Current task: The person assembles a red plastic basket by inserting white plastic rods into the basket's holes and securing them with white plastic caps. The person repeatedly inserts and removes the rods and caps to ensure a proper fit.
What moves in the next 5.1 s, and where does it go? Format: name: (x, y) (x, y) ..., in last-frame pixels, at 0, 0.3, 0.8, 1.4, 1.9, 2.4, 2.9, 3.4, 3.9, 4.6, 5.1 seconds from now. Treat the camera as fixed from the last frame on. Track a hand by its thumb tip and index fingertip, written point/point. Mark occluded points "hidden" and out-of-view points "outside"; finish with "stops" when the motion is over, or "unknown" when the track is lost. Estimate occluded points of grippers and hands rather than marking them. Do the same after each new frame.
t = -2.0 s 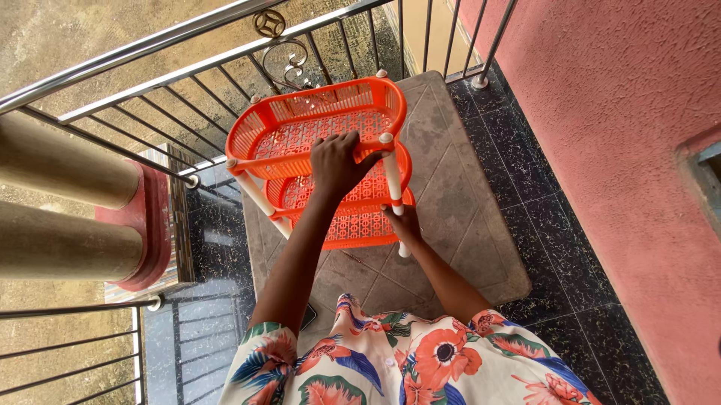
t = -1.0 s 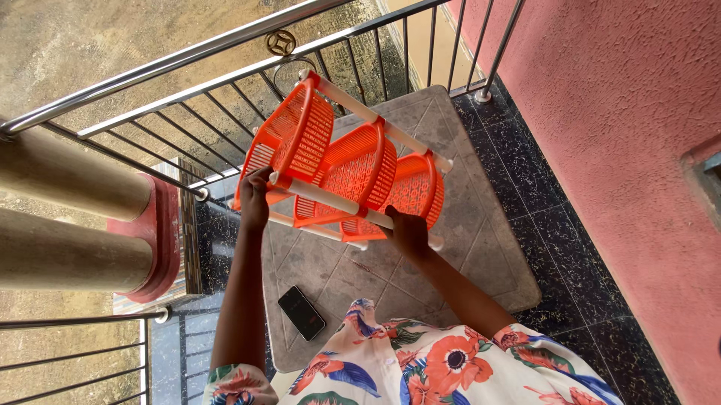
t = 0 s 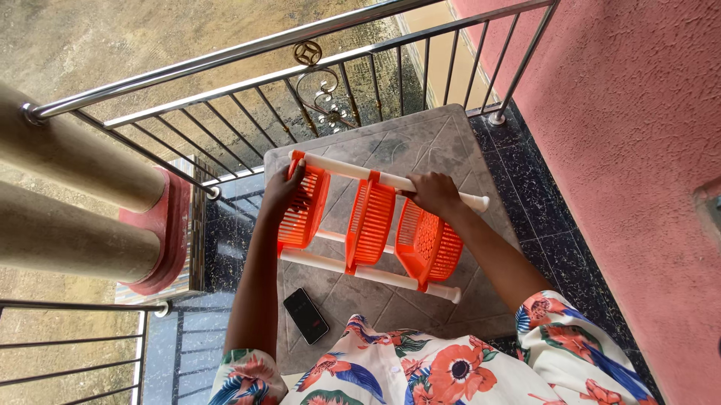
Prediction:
red three-tier plastic basket rack with white rods: (370, 223) (374, 220) (360, 214) (342, 178) (358, 167) (353, 162) (347, 178) (347, 178) (353, 174) (370, 179) (377, 186)
left hand: (302, 161)/(306, 172) (301, 185)/(305, 193) (277, 202)/(286, 208) (293, 193)/(290, 184) (312, 208)/(315, 205) (300, 186)/(287, 170) (275, 166)/(223, 161) (294, 166)/(253, 148) (318, 200)/(302, 193) (308, 223)/(291, 217) (318, 212)/(292, 186)
right hand: (400, 194)/(412, 186) (407, 203)/(412, 198) (456, 167)/(453, 176) (447, 197)/(436, 211) (471, 172)/(470, 170) (425, 150)/(431, 148) (437, 134)/(462, 107) (399, 137)/(421, 95) (374, 179)/(385, 150) (407, 135)/(394, 117) (462, 189)/(503, 166)

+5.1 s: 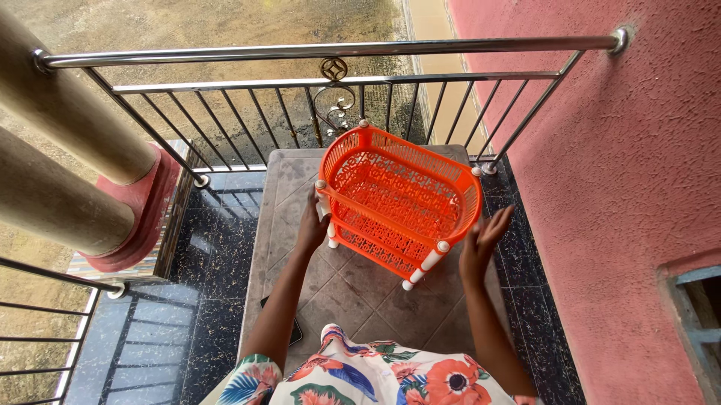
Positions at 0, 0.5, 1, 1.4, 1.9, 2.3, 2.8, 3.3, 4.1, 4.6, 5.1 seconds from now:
red three-tier plastic basket rack with white rods: (394, 202) (380, 193) (364, 153) (370, 136) (388, 123) (393, 127) (392, 151) (371, 131) (374, 145) (378, 187) (373, 180)
left hand: (330, 216)/(313, 186) (315, 141)/(320, 145) (265, 99)/(300, 124) (275, 103)/(296, 98) (300, 137)/(299, 111) (312, 137)/(302, 102) (280, 122)/(305, 119) (283, 131)/(284, 140) (295, 133)/(303, 143) (289, 145)/(316, 144) (344, 162)/(311, 134)
right hand: (478, 220)/(518, 208) (442, 150)/(444, 150) (467, 105)/(437, 127) (472, 131)/(452, 127) (501, 118)/(476, 112) (489, 125)/(485, 122) (489, 130)/(484, 135) (442, 162)/(443, 136) (461, 158)/(485, 138) (458, 142)/(463, 146) (425, 155)/(447, 135)

